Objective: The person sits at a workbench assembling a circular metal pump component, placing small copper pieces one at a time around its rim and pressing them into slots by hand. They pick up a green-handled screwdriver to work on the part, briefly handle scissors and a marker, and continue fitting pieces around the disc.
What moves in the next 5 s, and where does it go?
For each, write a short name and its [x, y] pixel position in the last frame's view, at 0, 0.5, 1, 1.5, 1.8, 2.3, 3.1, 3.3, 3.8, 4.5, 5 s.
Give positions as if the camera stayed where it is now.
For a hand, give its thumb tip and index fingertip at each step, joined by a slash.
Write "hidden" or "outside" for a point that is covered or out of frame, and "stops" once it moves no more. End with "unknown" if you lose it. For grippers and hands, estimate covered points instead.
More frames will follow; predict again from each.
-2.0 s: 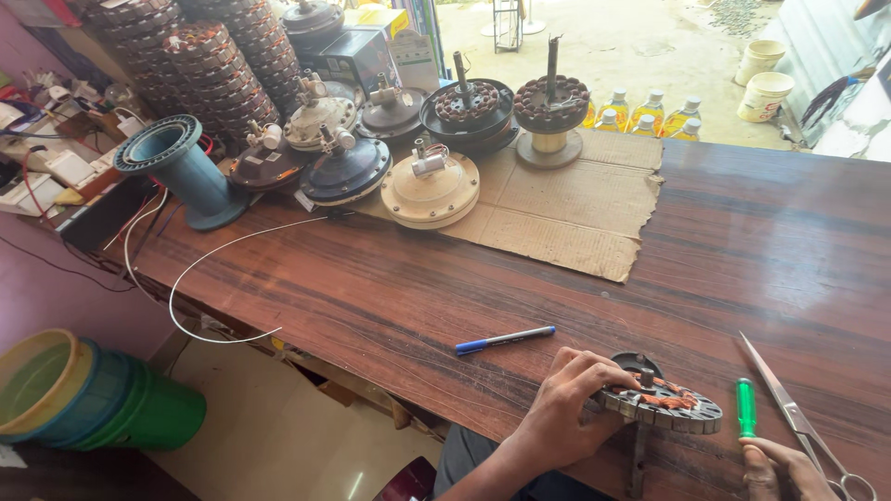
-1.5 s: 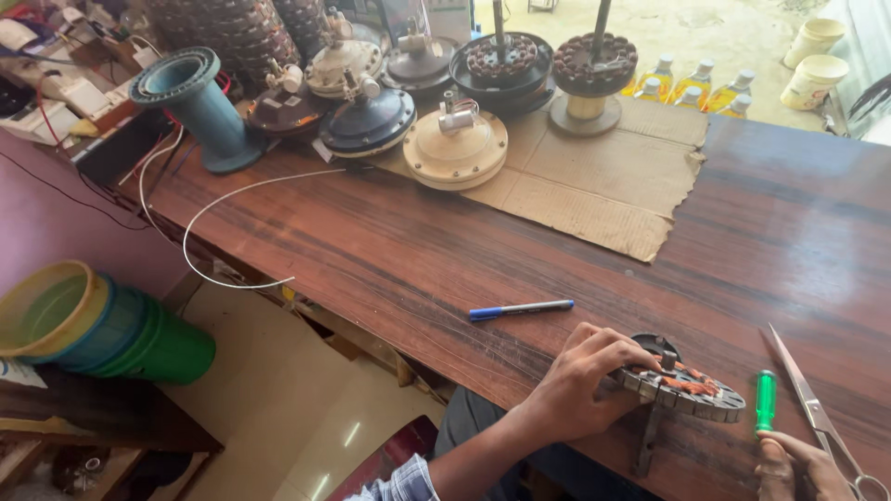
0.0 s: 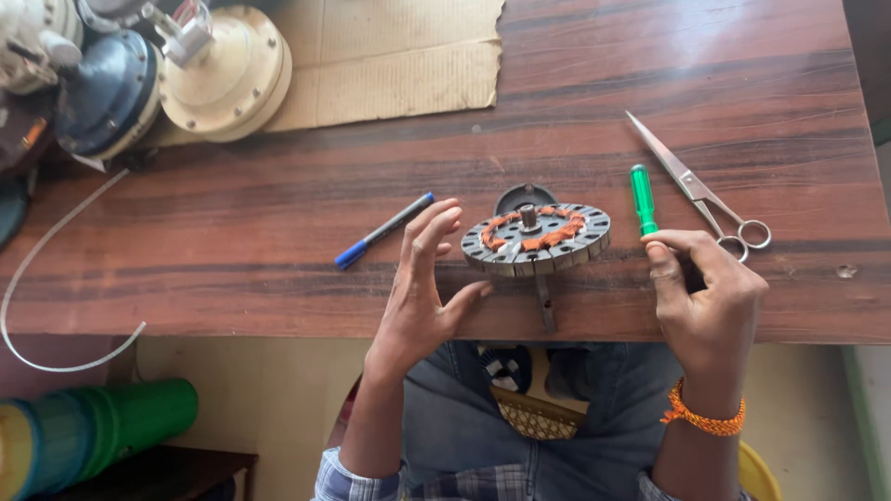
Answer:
round metal stator with copper coils and shaft: [536, 238] [556, 223] [563, 209] [554, 201] [550, 197] [563, 195] [579, 189] [562, 207] [574, 209] [590, 200] [586, 196]
left hand: [490, 280]/[458, 203] [499, 240]/[515, 208] [511, 242]/[563, 240] [497, 244]/[519, 243] [518, 256]/[556, 255] [556, 272]/[565, 264] [576, 221]/[576, 226] [562, 217]/[546, 216] [568, 231]/[593, 138] [580, 220]/[603, 185] [552, 219]/[610, 211]
right hand: [652, 244]/[657, 236] [696, 230]/[691, 230] [542, 262]/[562, 243] [551, 252]/[561, 224] [536, 245]/[546, 232] [661, 267]/[649, 273] [624, 116]/[630, 110] [692, 126]/[701, 115] [688, 252]/[681, 247] [639, 276]/[624, 270] [601, 285]/[595, 279]

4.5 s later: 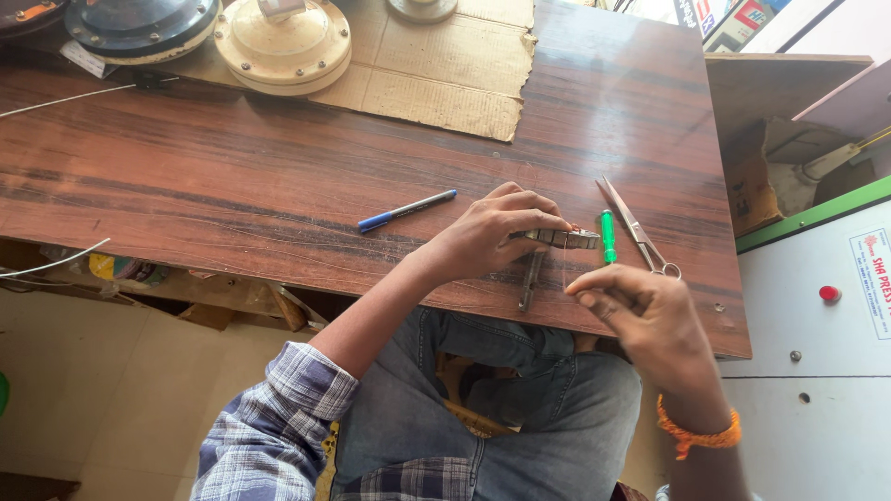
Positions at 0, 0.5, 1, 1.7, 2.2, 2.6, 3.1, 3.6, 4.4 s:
thin copper wire: [564, 267] hidden hidden hidden [568, 204] [564, 227] [559, 262] [555, 265] hidden
left hand: [542, 251]/[567, 226] [519, 248]/[569, 246] [530, 275]/[529, 268] [545, 262]/[545, 261] [530, 233]/[520, 232] [526, 254]/[559, 207] [536, 247]/[559, 186] [529, 246]/[564, 175] [527, 235]/[574, 214]
right hand: [585, 298]/[574, 292] [542, 313]/[538, 307] [583, 279]/[577, 271] [564, 197]/[561, 195] [591, 191]/[592, 187] [630, 233]/[624, 232] [565, 282]/[560, 276] [568, 287]/[567, 283] [539, 302]/[533, 297]

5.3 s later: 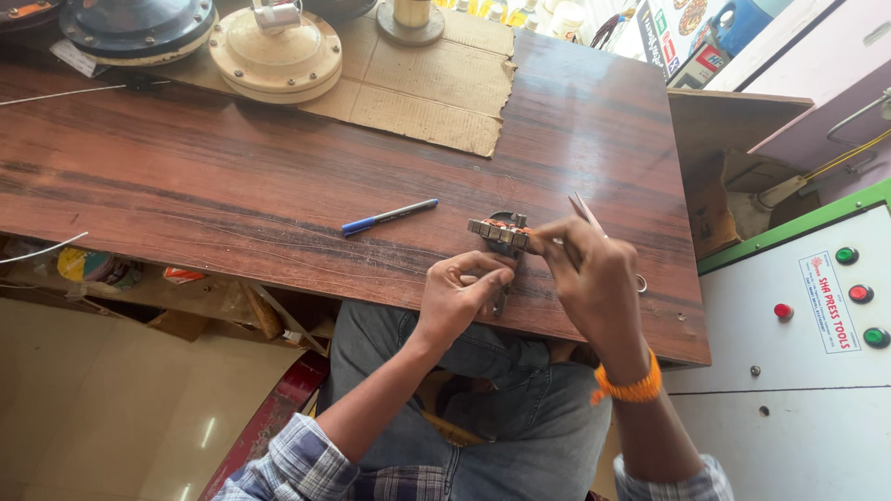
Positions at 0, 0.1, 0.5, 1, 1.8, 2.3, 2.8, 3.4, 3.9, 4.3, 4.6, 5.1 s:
round metal stator with copper coils and shaft: [507, 234] [509, 234] [524, 237] [526, 238] [518, 244] [518, 242] [517, 243] [519, 248] [520, 256] [514, 253] [509, 251] [502, 247]
left hand: [503, 273]/[508, 267] [504, 269]/[507, 265] [516, 264]/[513, 274] [518, 251]/[515, 258] [495, 253]/[532, 189] [504, 256]/[527, 176] [498, 258]/[527, 185] [497, 275]/[524, 236] [481, 283]/[519, 282] [473, 279]/[505, 273] [467, 281]/[489, 273] [472, 333]/[478, 329]
right hand: [541, 237]/[543, 234] [536, 217]/[535, 215] [533, 203]/[536, 203] [569, 198]/[573, 196] [573, 266]/[567, 264] [507, 306]/[506, 301] [498, 328]/[497, 322] [500, 340]/[497, 334] [487, 355]/[485, 344] [489, 358]/[485, 347] [497, 353]/[492, 348] [502, 299]/[499, 281]

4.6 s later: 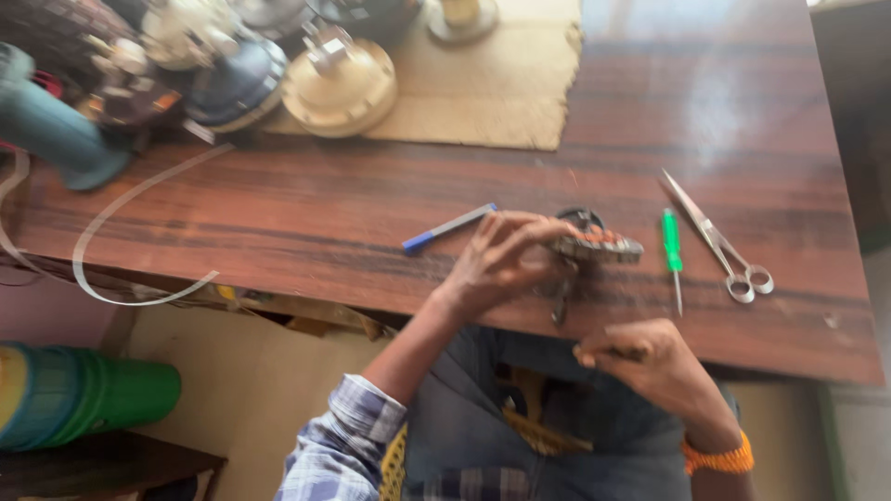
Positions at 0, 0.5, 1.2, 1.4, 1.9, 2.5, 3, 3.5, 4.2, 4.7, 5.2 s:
round metal stator with copper coils and shaft: [594, 245] [586, 242] [599, 235] [601, 234] [610, 229] [606, 243] [596, 239] [601, 239] [581, 239] stops
thin copper wire: hidden hidden [612, 295] hidden hidden hidden [586, 181] hidden hidden hidden hidden
left hand: [547, 281]/[570, 272] [556, 338]/[562, 334] [583, 296]/[602, 277] [597, 275]/[592, 268] [607, 253]/[606, 259] [610, 266]/[640, 192] [599, 254]/[633, 216] [592, 248]/[618, 197] [472, 212]/[484, 184] [296, 211]/[336, 222] [325, 219]/[314, 222]
right hand: [592, 356]/[586, 350] [588, 300]/[585, 279] [635, 320]/[632, 300] [632, 301]/[629, 286] [636, 201]/[632, 194] [686, 216]/[684, 219] [623, 274]/[617, 261] [620, 287]/[606, 275] [601, 300]/[582, 285] [568, 299]/[565, 285] [540, 314]/[531, 296]

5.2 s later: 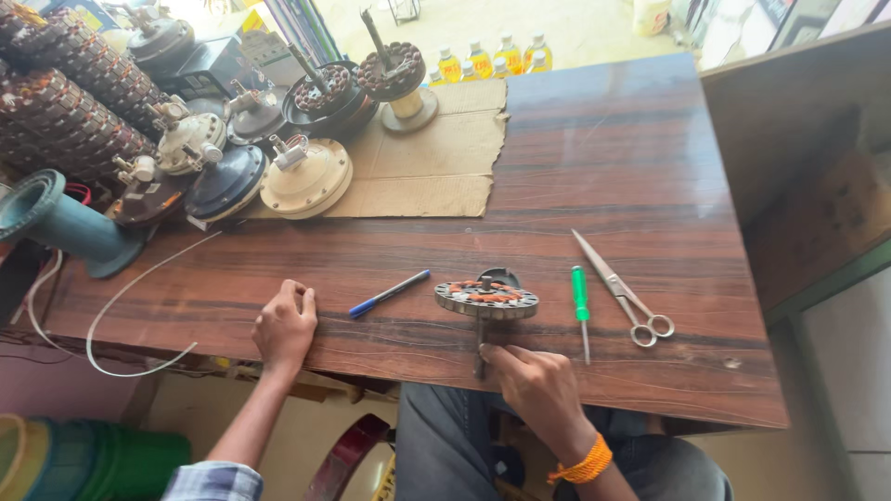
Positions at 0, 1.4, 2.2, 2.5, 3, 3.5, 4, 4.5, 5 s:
round metal stator with copper coils and shaft: [487, 298] [493, 297] [508, 298] [485, 307] [492, 308] [494, 304] [501, 300] stops
left hand: [310, 286]/[301, 289] [548, 333]/[546, 340] [540, 311]/[540, 320] [534, 334]/[536, 282] [521, 327]/[550, 295] [521, 324]/[540, 296] [508, 314]/[527, 292] [521, 340]/[543, 327] [541, 347]/[531, 339]
right hand: [498, 367]/[487, 350] [567, 290]/[561, 276] [605, 275]/[608, 277] [606, 274]/[603, 277] [563, 341]/[566, 335] [564, 354]/[543, 348] [549, 351]/[534, 345] [546, 375]/[545, 368] [561, 355]/[566, 343]

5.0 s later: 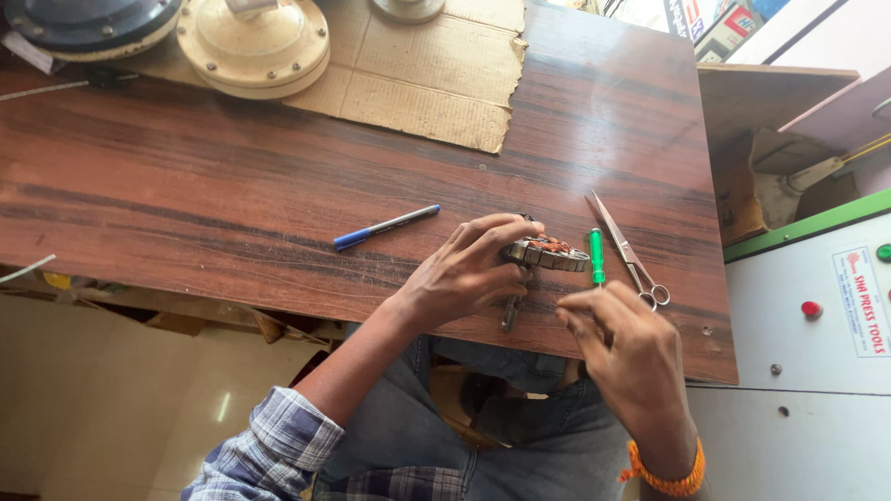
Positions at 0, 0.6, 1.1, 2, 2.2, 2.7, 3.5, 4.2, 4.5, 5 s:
left hand: [525, 302]/[520, 293] [533, 270]/[521, 270] [531, 282]/[570, 211] [526, 303]/[531, 293] [524, 293]/[519, 287] [532, 278]/[531, 286] [523, 276]/[566, 207] [515, 297]/[540, 288] [525, 297]/[520, 289] [518, 266]/[516, 270]
right hand: [560, 313]/[565, 302] [562, 228]/[560, 226] [603, 244]/[600, 247] [546, 333]/[546, 318] [563, 300]/[568, 292] [559, 224]/[556, 218] [593, 260]/[589, 257] [533, 327]/[532, 319] [567, 311]/[573, 305] [560, 229]/[557, 227]

